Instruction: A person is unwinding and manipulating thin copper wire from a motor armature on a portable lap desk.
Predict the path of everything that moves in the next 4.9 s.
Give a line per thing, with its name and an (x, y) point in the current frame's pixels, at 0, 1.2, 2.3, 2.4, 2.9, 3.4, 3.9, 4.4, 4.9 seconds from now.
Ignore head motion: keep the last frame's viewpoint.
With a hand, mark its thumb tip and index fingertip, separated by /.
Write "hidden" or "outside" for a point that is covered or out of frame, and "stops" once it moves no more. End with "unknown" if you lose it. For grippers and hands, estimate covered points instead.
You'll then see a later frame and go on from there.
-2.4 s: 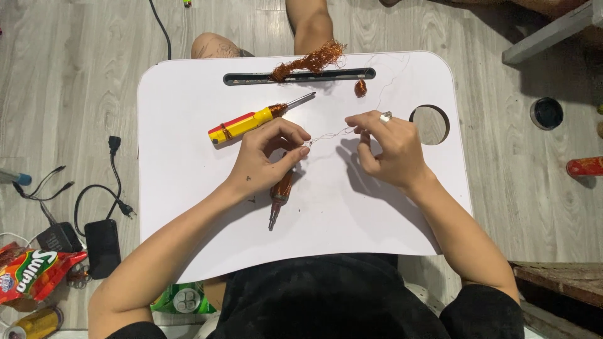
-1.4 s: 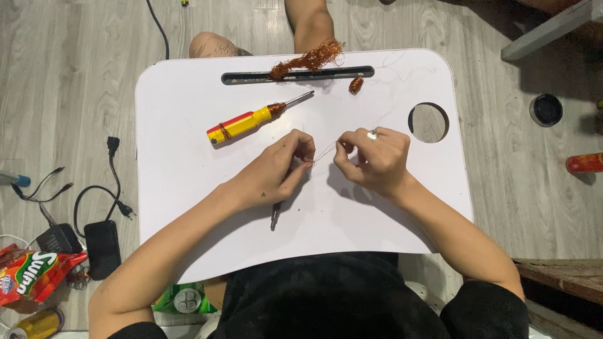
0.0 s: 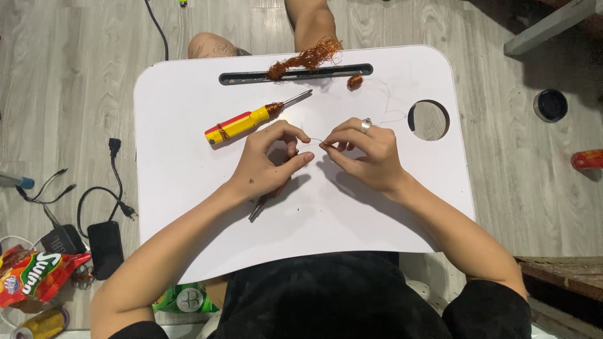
thin copper wire strand: (317, 140) (320, 154) (313, 146) (313, 145) (313, 155) (314, 159) (315, 160) (313, 160) (315, 166)
left hand: (311, 156)/(308, 142) (312, 153)/(310, 156) (304, 147)/(308, 146) (304, 144)/(306, 143) (305, 147)/(304, 149) (309, 151)/(305, 153) (310, 151)/(305, 155) (309, 151)/(303, 154) (313, 156)/(308, 155)
right hand: (329, 144)/(327, 142) (330, 146)/(336, 148) (326, 146)/(322, 145) (326, 143)/(323, 142) (330, 153)/(321, 152) (327, 161)/(322, 160) (327, 162)/(321, 161) (326, 163)/(319, 161) (324, 169)/(317, 168)

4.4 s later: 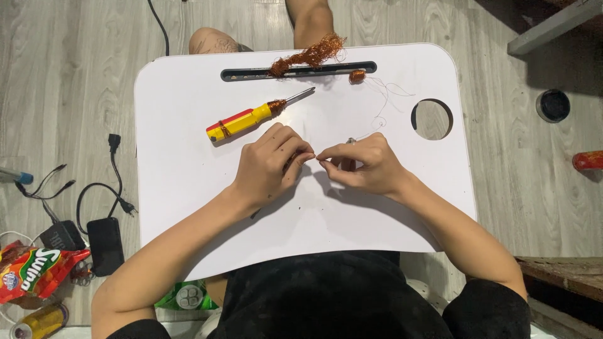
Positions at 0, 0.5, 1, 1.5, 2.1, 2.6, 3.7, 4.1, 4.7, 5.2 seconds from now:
thin copper wire strand: (316, 157) (318, 163) (322, 151) (321, 151) (332, 129) (343, 112) (319, 143) (317, 147) (319, 151) (321, 154)
left hand: (312, 149)/(305, 151) (316, 153)/(311, 153) (316, 153)/(316, 152) (312, 156)/(313, 153) (308, 162)/(308, 122) (300, 150)/(305, 126) (307, 152)/(311, 138) (310, 154)/(313, 141) (315, 162)/(316, 146) (314, 160)/(315, 151)
right hand: (329, 161)/(321, 158) (326, 166)/(320, 166) (327, 152)/(327, 149) (328, 149)/(329, 147) (352, 125)/(351, 122) (372, 104)/(369, 101) (327, 152)/(330, 152) (328, 152)/(327, 155) (329, 152)/(327, 151) (331, 153)/(329, 150)

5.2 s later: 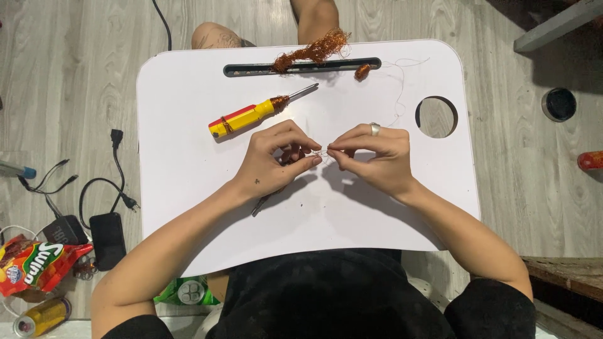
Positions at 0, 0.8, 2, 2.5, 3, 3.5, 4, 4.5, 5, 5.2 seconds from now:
thin copper wire strand: (324, 153) (321, 149) (326, 146) (324, 142) (325, 141) (323, 140) (325, 147) (322, 146) stops
left hand: (317, 158)/(318, 149) (316, 157)/(316, 147) (318, 161)/(322, 142) (319, 161)/(322, 145) (315, 163)/(323, 141) (314, 164)/(320, 140) (313, 164)/(316, 137) (316, 163)/(312, 131) (316, 161)/(312, 135) (315, 156)/(310, 130)
right hand: (334, 151)/(333, 148) (329, 153)/(326, 155) (328, 152)/(342, 163) (328, 152)/(341, 164) (327, 150)/(339, 158) (330, 150)/(329, 156) (342, 154)/(336, 157) (333, 159)/(327, 159) (329, 154)/(327, 155) (334, 150)/(330, 151)

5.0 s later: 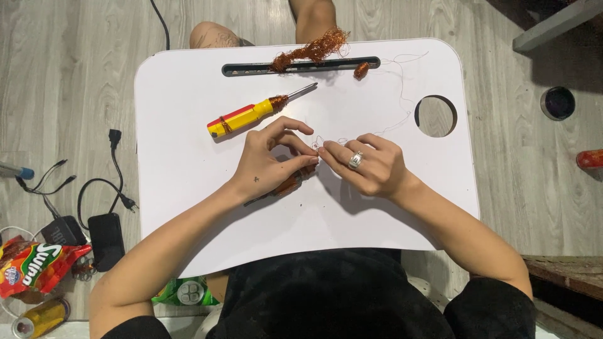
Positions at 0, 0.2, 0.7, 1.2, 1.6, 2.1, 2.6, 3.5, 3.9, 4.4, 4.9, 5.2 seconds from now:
thin copper wire strand: (319, 144) (320, 140) (320, 144) (321, 135) (317, 127) (314, 124) (314, 125) (312, 130) (316, 130) (319, 130) stops
left hand: (315, 159)/(311, 133) (314, 155)/(308, 129) (314, 156)/(309, 131) (307, 150)/(308, 123) (313, 153)/(310, 126) (314, 145)/(311, 133) (310, 147)/(310, 138) stops
right hand: (328, 152)/(326, 154) (333, 148)/(329, 150) (329, 160)/(328, 161) (330, 147)/(329, 149) (322, 146)/(326, 153) (309, 160)/(316, 151) (306, 161)/(312, 153) (331, 144)/(321, 147) (316, 149)/(312, 146) (320, 150)/(317, 143) (323, 150)/(320, 146) (326, 148)/(322, 146)

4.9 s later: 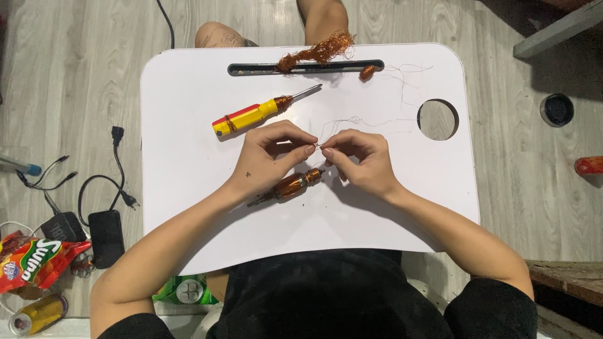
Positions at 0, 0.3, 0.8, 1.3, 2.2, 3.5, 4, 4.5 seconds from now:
thin copper wire strand: (325, 132) (326, 129) (329, 126) (324, 127) (330, 131) (326, 123) (321, 125) (318, 144)
left hand: (313, 149)/(316, 140) (309, 147)/(313, 142) (309, 154)/(312, 153) (312, 153)/(318, 148) (315, 158)/(320, 144) (315, 153)/(314, 149) (310, 148)/(309, 147) (308, 153)/(307, 153)
right hand: (326, 151)/(324, 148) (329, 150)/(325, 148) (329, 154)/(324, 151) (328, 153)/(324, 152) (327, 152)/(326, 148) (331, 146)/(330, 146) (327, 148)/(323, 139) (340, 139)/(338, 145)

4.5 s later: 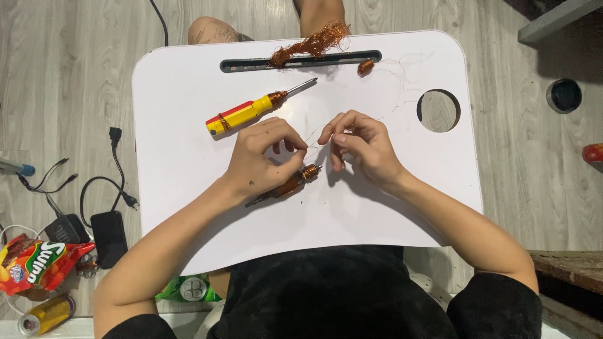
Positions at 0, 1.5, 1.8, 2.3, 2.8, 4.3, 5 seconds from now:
thin copper wire strand: (315, 139) (316, 131) (318, 131) (319, 133) (316, 125) (313, 121) (316, 130)
left hand: (305, 150)/(303, 149) (299, 131)/(307, 124) (300, 133)/(309, 128) (303, 132)/(309, 127) (310, 147)/(305, 127) (307, 155)/(309, 145) (306, 148)/(310, 135)
right hand: (337, 135)/(335, 140) (329, 134)/(326, 135) (330, 134)/(328, 134) (316, 152)/(324, 125) (322, 146)/(326, 132) (317, 153)/(324, 129) (327, 144)/(336, 116)

